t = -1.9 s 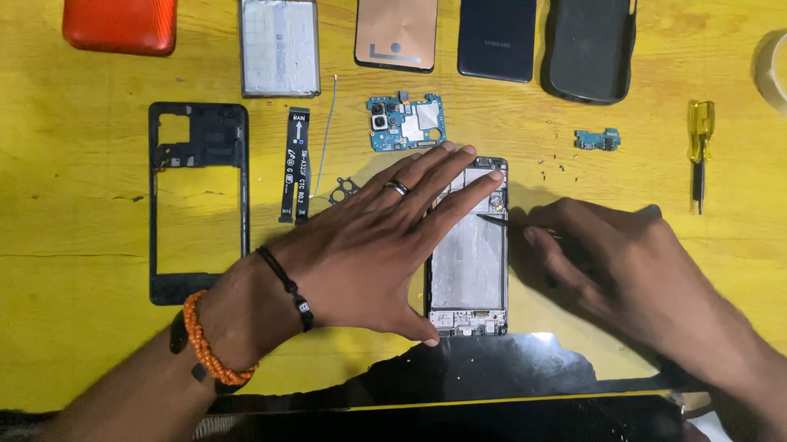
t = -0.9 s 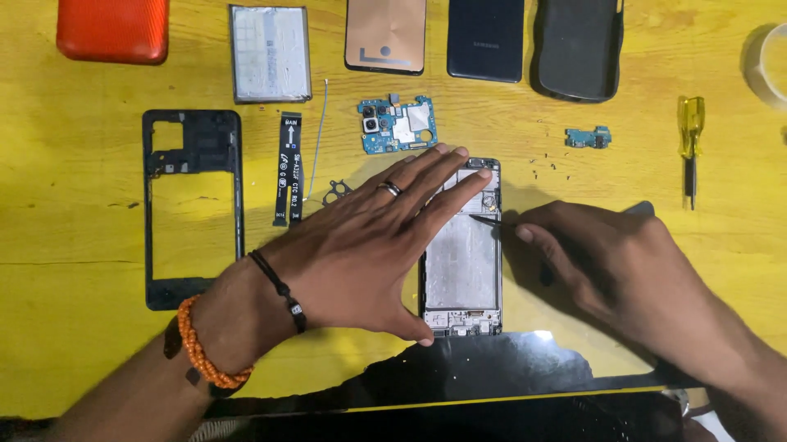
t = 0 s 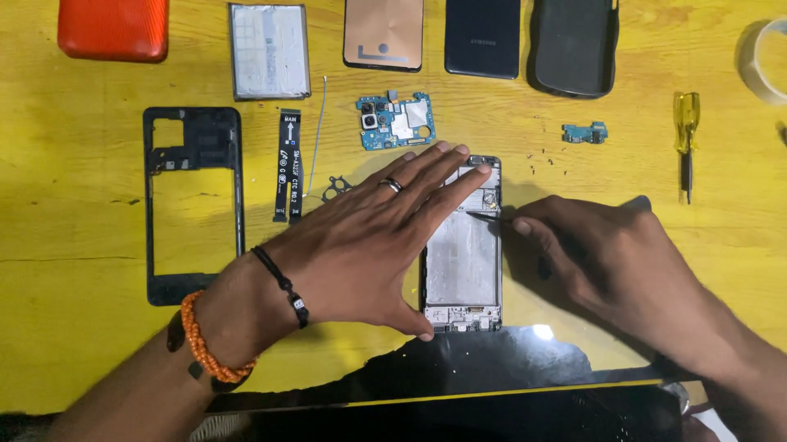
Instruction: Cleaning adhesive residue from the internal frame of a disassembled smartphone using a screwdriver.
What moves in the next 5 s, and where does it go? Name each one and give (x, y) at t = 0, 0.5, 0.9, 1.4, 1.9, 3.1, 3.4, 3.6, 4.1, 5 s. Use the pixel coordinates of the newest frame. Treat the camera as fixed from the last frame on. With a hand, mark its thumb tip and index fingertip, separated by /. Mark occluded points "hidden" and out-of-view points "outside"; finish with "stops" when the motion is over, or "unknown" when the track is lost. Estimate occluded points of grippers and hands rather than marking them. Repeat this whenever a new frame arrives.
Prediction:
right hand: (524, 235)/(514, 230) (515, 235)/(505, 225) (519, 232)/(516, 229) (521, 226)/(514, 222) (527, 226)/(521, 213) (515, 222)/(489, 211) (512, 225)/(487, 213) (515, 228)/(488, 216) (511, 218)/(487, 213) (522, 217)/(495, 217)

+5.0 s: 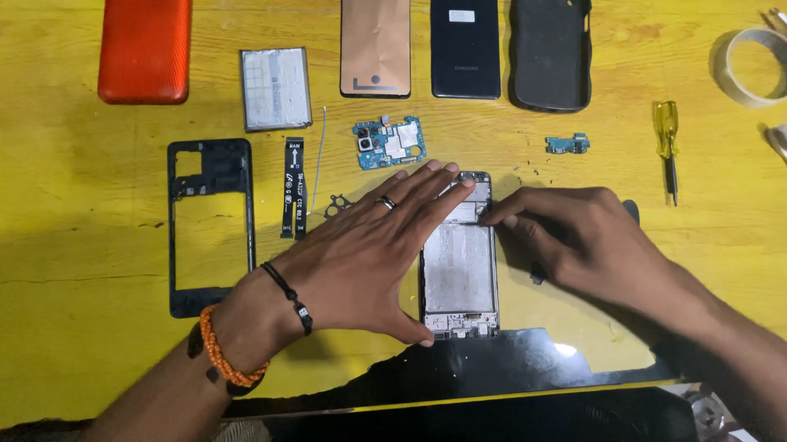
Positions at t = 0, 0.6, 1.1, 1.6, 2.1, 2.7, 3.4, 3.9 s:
right hand: (509, 225)/(484, 225) (514, 229)/(488, 222) (515, 237)/(488, 225) (516, 227)/(487, 224) (509, 229)/(484, 225) (520, 235)/(485, 228) (527, 233)/(495, 228) (540, 231)/(492, 227)

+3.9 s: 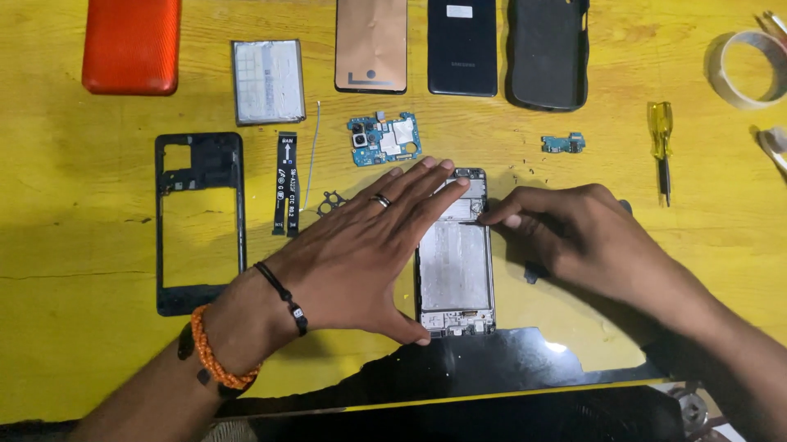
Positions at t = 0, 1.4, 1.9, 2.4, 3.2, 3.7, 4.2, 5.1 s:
right hand: (532, 230)/(485, 226) (530, 233)/(482, 227) (507, 229)/(486, 226) (505, 235)/(486, 221) (504, 228)/(471, 223) (504, 229)/(473, 225) (505, 229)/(471, 226) (523, 226)/(482, 230)

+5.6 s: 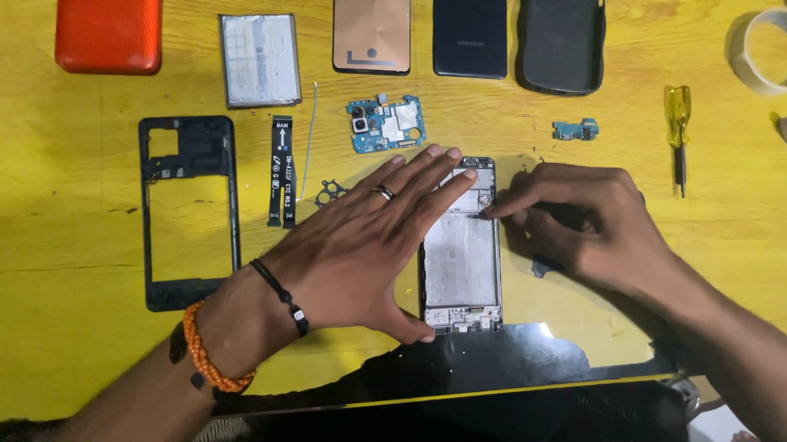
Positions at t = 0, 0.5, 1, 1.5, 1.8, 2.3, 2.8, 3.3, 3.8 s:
right hand: (533, 216)/(492, 220) (535, 217)/(493, 223) (531, 219)/(489, 222) (526, 220)/(485, 223) (525, 218)/(485, 221) (527, 224)/(484, 223) (525, 223)/(483, 223) (522, 222)/(490, 215) (514, 217)/(489, 206)

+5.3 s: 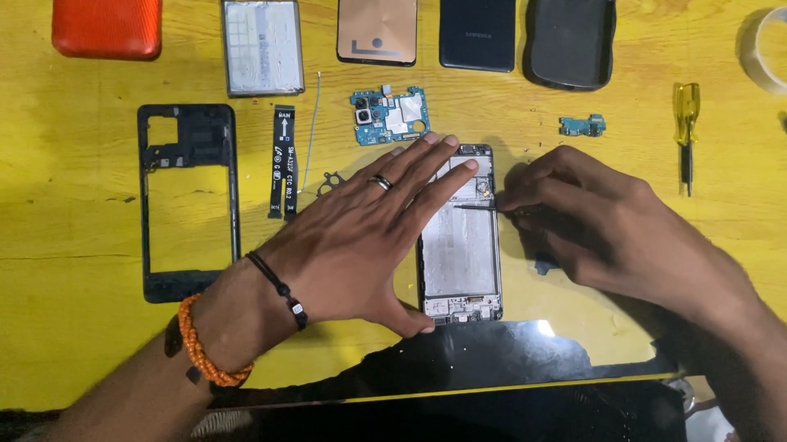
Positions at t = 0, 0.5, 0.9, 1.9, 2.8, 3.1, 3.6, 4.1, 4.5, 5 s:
right hand: (522, 233)/(502, 211) (521, 230)/(499, 206) (527, 223)/(501, 203) (548, 211)/(511, 203) (546, 212)/(511, 201) (542, 219)/(511, 211) (552, 213)/(507, 200) (543, 222)/(497, 210) (527, 240)/(505, 203) (526, 234)/(500, 202)

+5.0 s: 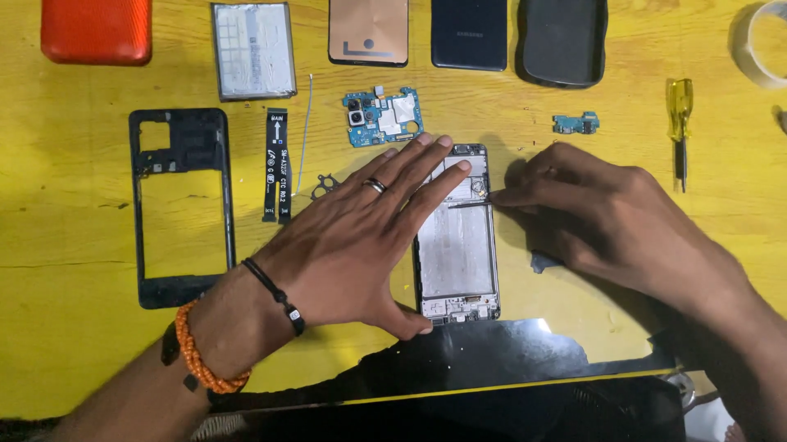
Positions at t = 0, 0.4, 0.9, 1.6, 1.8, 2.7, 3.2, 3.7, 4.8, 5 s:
right hand: (523, 232)/(496, 200) (517, 229)/(496, 198) (521, 234)/(497, 206) (518, 236)/(491, 201) (514, 233)/(490, 203) (524, 231)/(495, 191) (528, 234)/(500, 197) (530, 235)/(499, 197) (534, 209)/(512, 171) (533, 213)/(511, 176)

